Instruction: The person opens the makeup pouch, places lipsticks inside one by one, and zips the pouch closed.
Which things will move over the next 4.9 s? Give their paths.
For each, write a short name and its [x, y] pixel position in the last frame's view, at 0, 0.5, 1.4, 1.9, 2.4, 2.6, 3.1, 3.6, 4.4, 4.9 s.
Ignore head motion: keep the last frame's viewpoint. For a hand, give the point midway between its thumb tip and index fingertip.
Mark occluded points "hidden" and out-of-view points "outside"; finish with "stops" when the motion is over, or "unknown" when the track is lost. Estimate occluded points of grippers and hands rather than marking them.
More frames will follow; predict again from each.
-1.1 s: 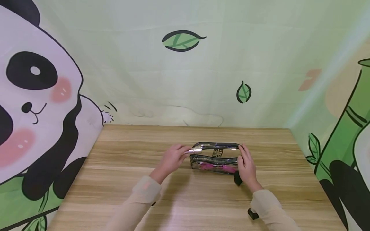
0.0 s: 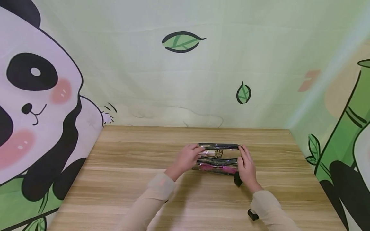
left hand: [200, 149] [202, 149] [206, 150] [206, 150] [205, 150] [205, 150] [205, 150] [202, 150] [188, 147] [188, 150]
right hand: [233, 148] [233, 148] [233, 148] [233, 148] [232, 148] [233, 148] [232, 148] [233, 148] [241, 150] [240, 155]

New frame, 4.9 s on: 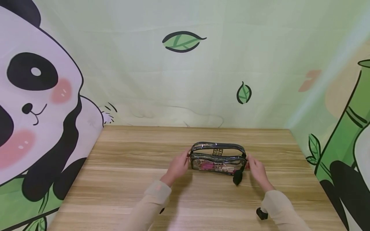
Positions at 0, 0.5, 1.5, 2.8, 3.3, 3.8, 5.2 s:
left hand: [188, 150] [188, 151] [188, 152] [189, 152] [189, 152] [188, 157] [189, 159]
right hand: [241, 155] [240, 155] [239, 151] [235, 149] stops

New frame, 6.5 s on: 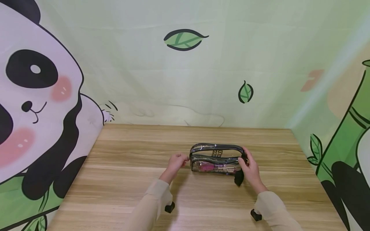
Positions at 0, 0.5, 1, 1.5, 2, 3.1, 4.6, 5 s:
left hand: [185, 156] [185, 154] [186, 151] [190, 150] stops
right hand: [235, 149] [234, 150] [234, 149] [235, 149] [234, 148] [224, 154] stops

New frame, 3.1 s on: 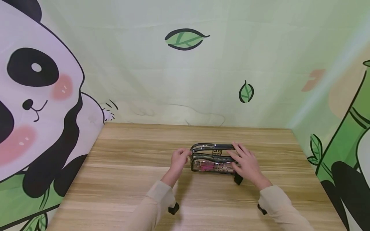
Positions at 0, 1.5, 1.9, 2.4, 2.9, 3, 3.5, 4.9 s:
left hand: [188, 151] [191, 151] [190, 150] [185, 153] [185, 156] [186, 156] [190, 156] [191, 158]
right hand: [224, 153] [223, 155] [224, 156] [218, 155] [212, 153] [211, 153] [204, 155] [186, 153]

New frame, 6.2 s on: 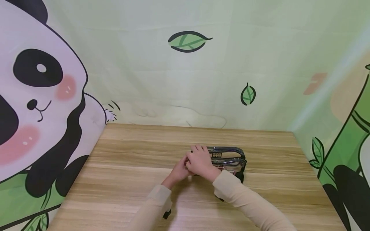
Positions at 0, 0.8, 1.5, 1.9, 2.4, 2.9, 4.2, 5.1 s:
left hand: [192, 159] [189, 158] [186, 158] [184, 159] [183, 159] [187, 158] [192, 157] [192, 159]
right hand: [187, 155] [186, 156] [185, 156] [185, 156] [186, 156] [185, 153] [193, 153] [195, 153]

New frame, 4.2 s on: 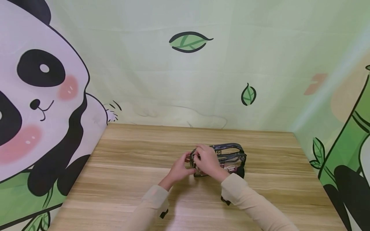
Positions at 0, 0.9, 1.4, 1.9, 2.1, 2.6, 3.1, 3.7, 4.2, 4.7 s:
right hand: [194, 153] [195, 153] [196, 153] [197, 152] [197, 153] [200, 150] [206, 150] [212, 150] [217, 150] [225, 151]

